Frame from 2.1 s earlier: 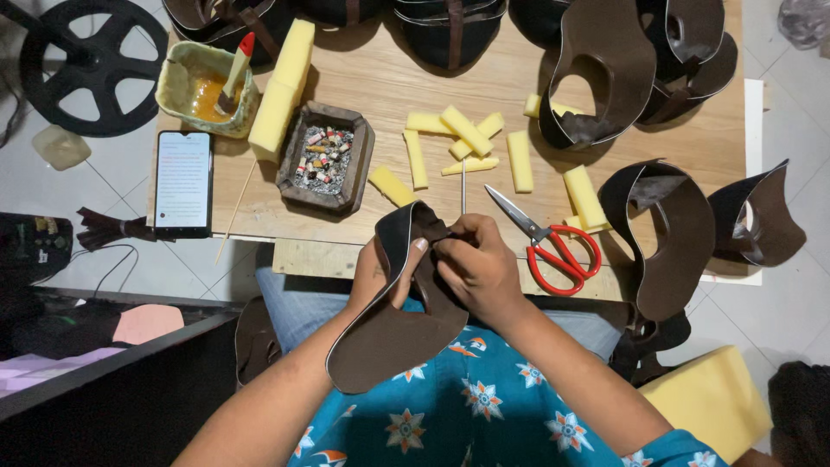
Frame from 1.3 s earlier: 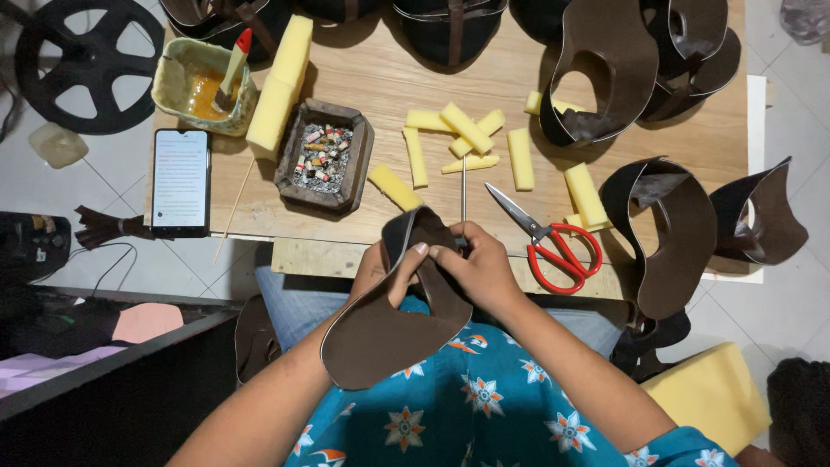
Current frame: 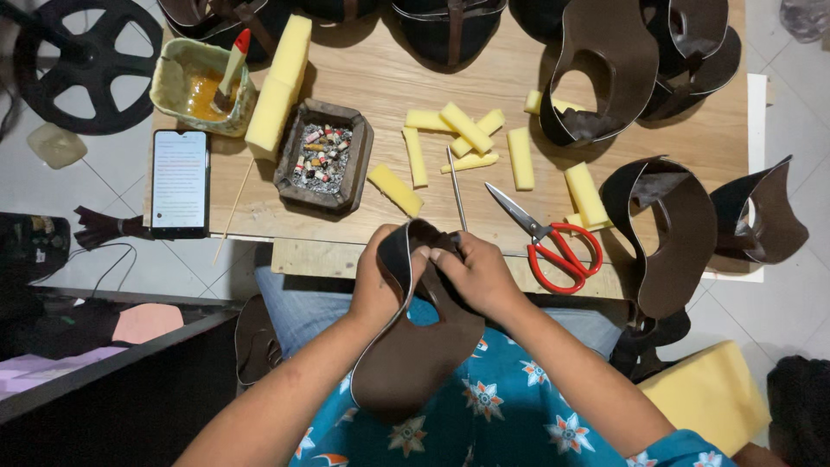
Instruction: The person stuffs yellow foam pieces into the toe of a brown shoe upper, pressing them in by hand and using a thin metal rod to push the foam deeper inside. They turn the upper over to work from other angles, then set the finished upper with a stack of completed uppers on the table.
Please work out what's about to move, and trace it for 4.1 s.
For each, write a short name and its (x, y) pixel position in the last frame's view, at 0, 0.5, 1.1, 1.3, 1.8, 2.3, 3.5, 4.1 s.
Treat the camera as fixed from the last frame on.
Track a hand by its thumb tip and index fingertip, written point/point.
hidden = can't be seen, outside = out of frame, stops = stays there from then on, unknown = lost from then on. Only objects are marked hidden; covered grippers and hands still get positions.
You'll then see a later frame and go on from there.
brown and black shoe upper: (415, 324) (414, 324) (415, 307) (413, 307) (423, 299) (402, 279) (493, 175) (505, 182)
left hand: (426, 251)/(417, 240) (416, 246)/(406, 240) (418, 247)/(403, 234) (422, 252)/(409, 235) (426, 255)/(413, 232) (427, 254)/(436, 248) (435, 207)/(433, 196) (451, 234)/(439, 199)
right hand: (435, 254)/(442, 255) (430, 262)/(432, 255) (437, 265)/(451, 251) (434, 262)/(447, 248) (438, 257)/(448, 247) (437, 256)/(448, 234) (463, 205)/(467, 186) (483, 205)/(476, 197)

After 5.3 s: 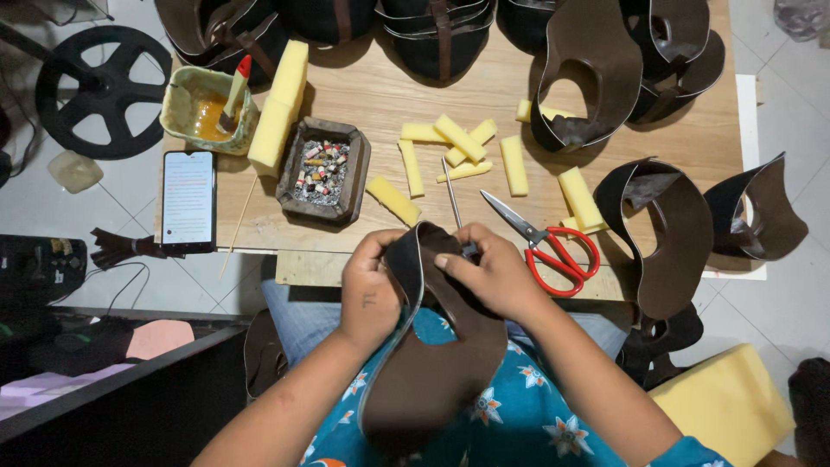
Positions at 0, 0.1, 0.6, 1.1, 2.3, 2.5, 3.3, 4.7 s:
brown and black shoe upper: (432, 337) (432, 340) (445, 347) (443, 322) (487, 171) (488, 190) (493, 187) (481, 245)
left hand: (415, 252)/(413, 240) (431, 258)/(429, 255) (420, 245)/(419, 245) (421, 259)/(427, 250) (406, 247)/(418, 226) (448, 266)/(425, 213) (427, 254)/(419, 211) (438, 250)/(438, 230)
right hand: (442, 265)/(455, 256) (437, 266)/(444, 255) (438, 261)/(450, 238) (446, 272)/(445, 263) (468, 233)/(464, 225) (457, 238)/(442, 234) (465, 232)/(457, 243) (453, 242)/(449, 233)

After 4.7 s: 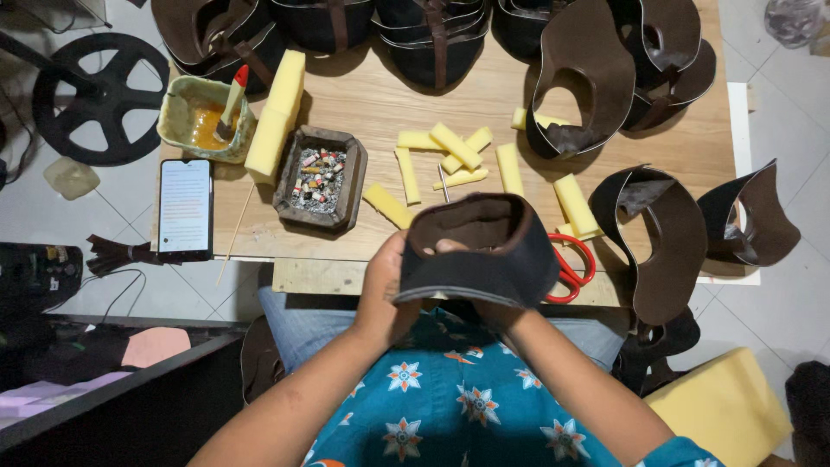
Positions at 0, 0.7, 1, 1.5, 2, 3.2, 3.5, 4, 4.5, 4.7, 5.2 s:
brown and black shoe upper: (477, 252) (453, 242) (472, 200) (415, 51) outside stops
brown and black shoe upper: (580, 78) (580, 78) (580, 78) (580, 78) (580, 78) (383, 163) (377, 156) (499, 252) (508, 276) (508, 277) (502, 271)
red-handled scissors: (565, 263) (565, 263) (565, 263) (565, 263) (565, 263) (535, 249) (534, 248) (469, 242) (452, 247) stops
left hand: (435, 257)/(435, 237) (422, 253)/(421, 243) (421, 260)/(396, 234) (401, 257)/(393, 234) (402, 262)/(396, 241) (399, 223)/(394, 205) (412, 231)/(404, 199) (425, 233)/(399, 210) (438, 246)/(425, 228) (439, 247)/(424, 227) (431, 242)/(419, 223)
right hand: (450, 249)/(446, 239) (460, 239)/(447, 239) (461, 237)/(450, 255) (463, 134)/(455, 146) (452, 140)/(460, 106) (541, 278)/(554, 250) (541, 276)/(558, 255) (511, 336)/(505, 302) (505, 303)/(506, 273) stops

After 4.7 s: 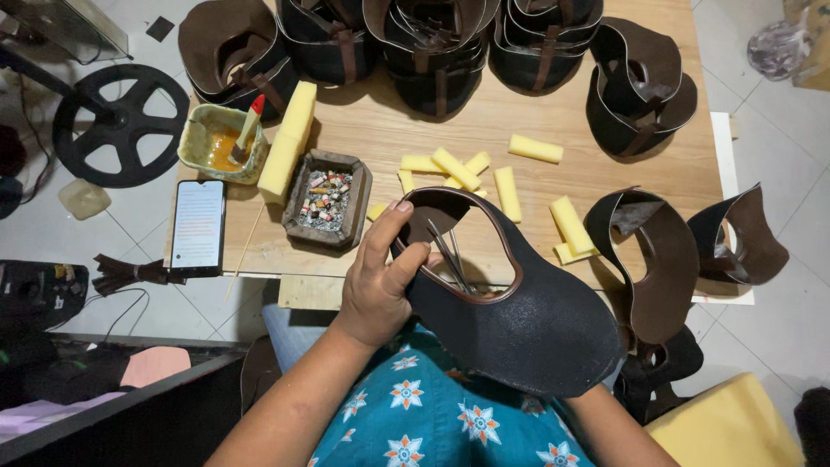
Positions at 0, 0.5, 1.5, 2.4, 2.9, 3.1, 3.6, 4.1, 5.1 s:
brown and black shoe upper: (506, 292) (500, 287) (499, 296) (494, 303) (487, 293) (427, 246) (354, 216) (391, 258) (381, 310)
red-handled scissors: (453, 265) (449, 264) (449, 270) (448, 274) (443, 267) (502, 307) (540, 249) stops
left hand: (439, 263)/(425, 243) (432, 258)/(420, 240) (432, 258)/(417, 242) (428, 259)/(409, 249) (420, 252)/(402, 238) (411, 256)/(375, 231) (416, 269)/(384, 242) (431, 335)/(432, 252) (446, 294)/(425, 298)
right hand: (503, 322)/(505, 294) (502, 323)/(504, 297) (503, 331)/(506, 310) (502, 336)/(506, 320) (491, 338)/(494, 322) (508, 322)/(514, 306) (526, 278)/(561, 274) (478, 275)/(472, 253) (451, 275)/(457, 265)

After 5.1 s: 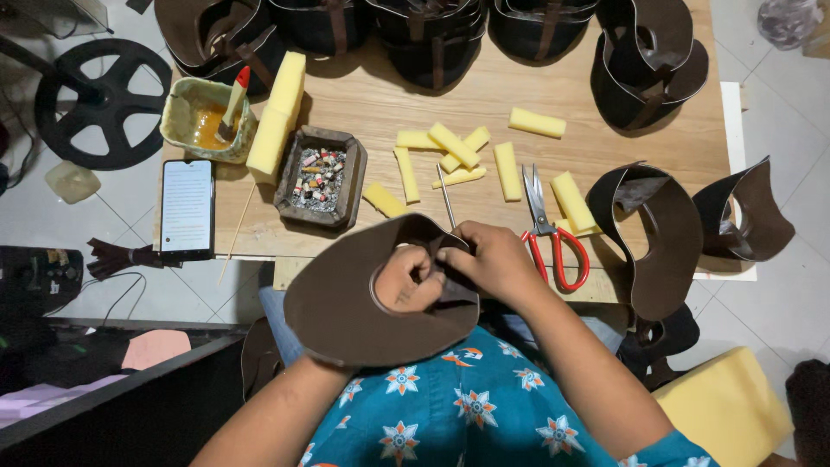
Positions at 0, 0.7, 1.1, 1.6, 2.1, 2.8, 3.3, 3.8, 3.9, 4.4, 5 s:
brown and black shoe upper: (379, 292) (394, 314) (375, 289) (373, 275) (381, 272) (384, 276) (395, 296) (403, 300) (392, 302) (399, 310) (384, 308)
yellow foam strip: (507, 171) (507, 171) (504, 165) (434, 232) (421, 234) (425, 246) (428, 254) (426, 253) (424, 241) stops
left hand: (445, 275)/(424, 279) (449, 300)/(441, 280) (429, 291)/(420, 280) (412, 254)/(409, 254) (421, 253)/(421, 245) (414, 251)/(406, 248) (429, 290)/(410, 269) (418, 272)/(420, 274) (416, 274)/(417, 278) (417, 272)/(419, 270) (424, 287)/(421, 276)
right hand: (450, 255)/(456, 246) (448, 269)/(453, 224) (488, 191)/(519, 164) (445, 238)/(451, 229) (423, 240)/(432, 226) (425, 237)/(435, 232) (433, 262)/(447, 249) (432, 261)/(441, 252) (433, 253)/(440, 251) (436, 265)/(440, 260) (436, 252)/(452, 210)

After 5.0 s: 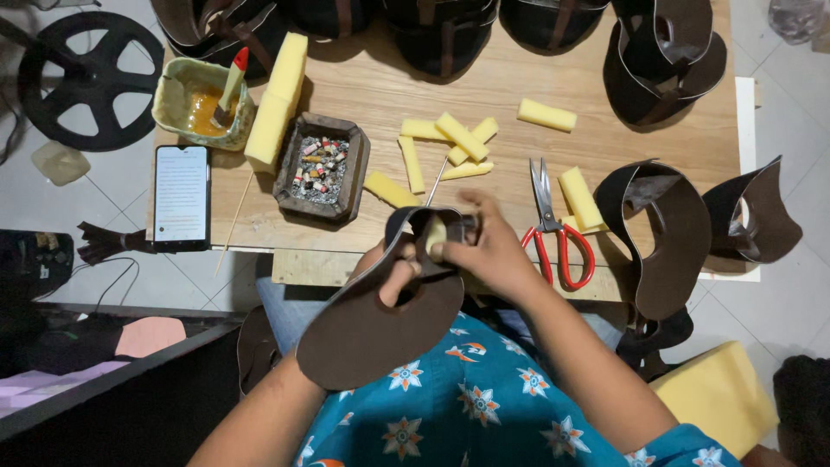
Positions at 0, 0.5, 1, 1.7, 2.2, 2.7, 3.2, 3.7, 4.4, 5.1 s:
brown and black shoe upper: (385, 304) (406, 304) (389, 286) (378, 258) (375, 253) (380, 250) (368, 275) (384, 283) (383, 299) (363, 258)
left hand: (427, 283)/(425, 272) (430, 269)/(444, 264) (440, 287)/(451, 248) (421, 246)/(417, 226) (414, 230)/(417, 223) (420, 234)/(422, 227) (417, 244)/(425, 231) (425, 259)/(434, 249) (423, 264)/(431, 254) (432, 259)/(441, 232)
right hand: (439, 247)/(456, 204) (434, 263)/(445, 229) (439, 246)/(452, 210) (431, 226)/(435, 205) (428, 229)/(441, 207) (435, 225)/(437, 209) (442, 242)/(439, 227) (439, 244)/(442, 227) (438, 256)/(446, 250) (437, 260)/(443, 241)

